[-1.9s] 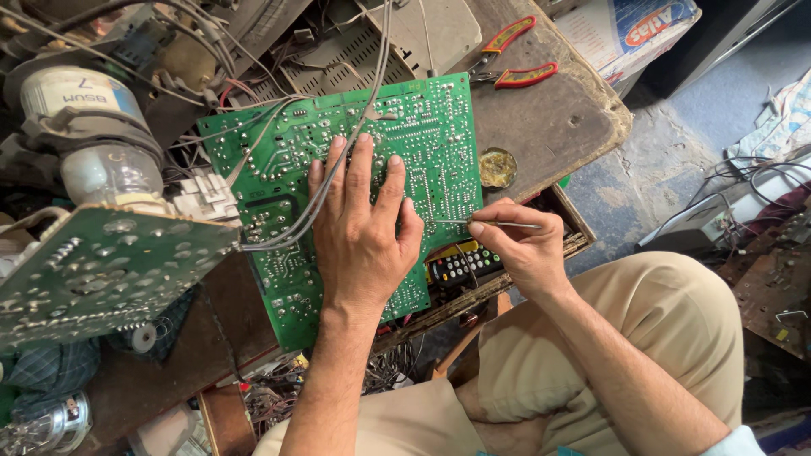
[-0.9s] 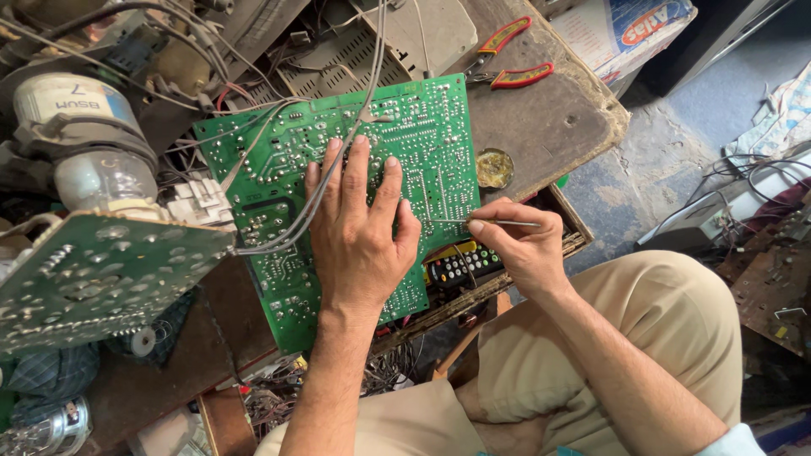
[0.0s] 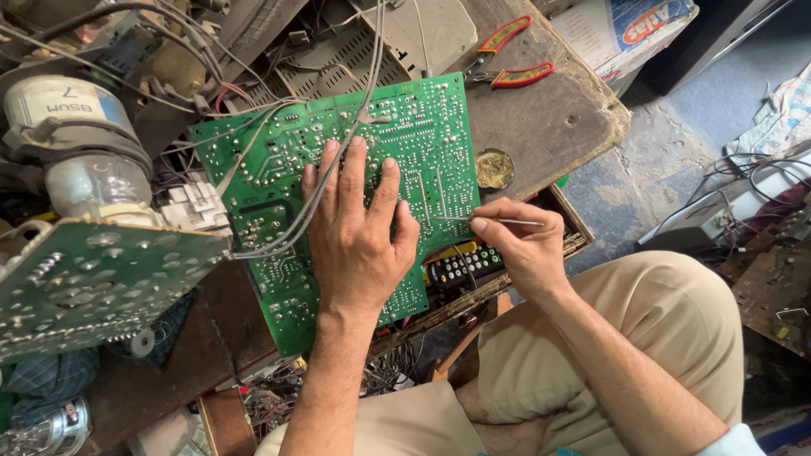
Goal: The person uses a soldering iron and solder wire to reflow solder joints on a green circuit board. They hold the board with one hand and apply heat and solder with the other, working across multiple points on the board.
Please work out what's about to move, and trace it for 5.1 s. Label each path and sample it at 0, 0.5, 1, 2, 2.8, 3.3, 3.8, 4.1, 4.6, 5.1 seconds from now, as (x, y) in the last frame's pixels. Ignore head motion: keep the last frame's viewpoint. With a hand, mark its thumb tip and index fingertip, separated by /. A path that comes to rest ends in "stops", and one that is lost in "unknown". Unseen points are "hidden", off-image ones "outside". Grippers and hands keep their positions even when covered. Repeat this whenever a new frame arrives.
small yellow-handled screwdriver: (492, 220) (484, 218) (488, 218) (482, 217) (479, 208) (479, 204) (480, 199) (483, 200) (481, 181) (476, 182)
right hand: (477, 223)/(474, 214) (474, 223)/(471, 213) (476, 221)/(474, 212) (472, 218)/(470, 209) (471, 209)/(469, 198) (470, 206)/(468, 195) (468, 202)/(466, 190) (475, 198)/(473, 186) (471, 182)/(469, 171) (467, 183)/(466, 175)

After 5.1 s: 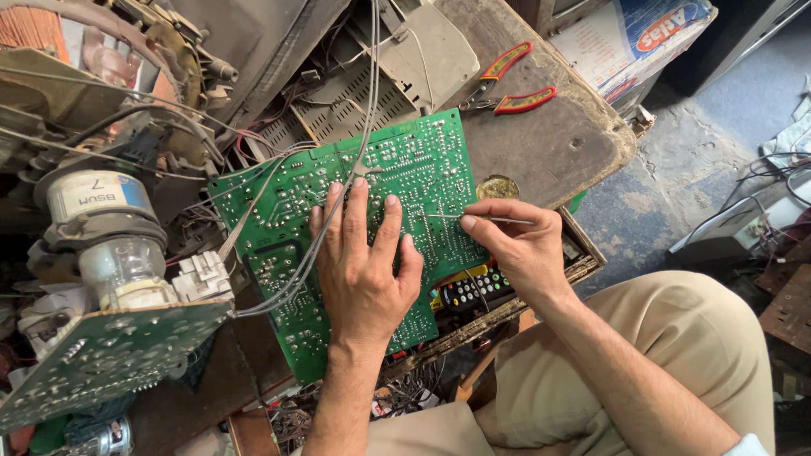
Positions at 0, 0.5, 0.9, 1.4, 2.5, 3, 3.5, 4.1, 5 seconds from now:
small yellow-handled screwdriver: (479, 218) (481, 221) (484, 222) (489, 225) (492, 236) (544, 168) (512, 174) stops
worn wooden drawer: (497, 303) (497, 303) (497, 303) (497, 303) (497, 303) (497, 303) (497, 303) (478, 313) (488, 281)
left hand: (405, 239)/(394, 199) (405, 239)/(395, 200) (404, 239)/(394, 200) (404, 240)/(394, 201) (404, 241)/(394, 202) (394, 260)/(376, 219) (263, 426)/(251, 420) (185, 372)/(166, 365) (274, 434)/(272, 427)
right hand: (469, 221)/(468, 212) (472, 222)/(469, 214) (472, 224)/(471, 216) (474, 228)/(472, 219) (480, 234)/(477, 228) (533, 171)/(536, 154) (564, 267)/(572, 254) (436, 361)/(512, 308) (420, 277)/(405, 262)

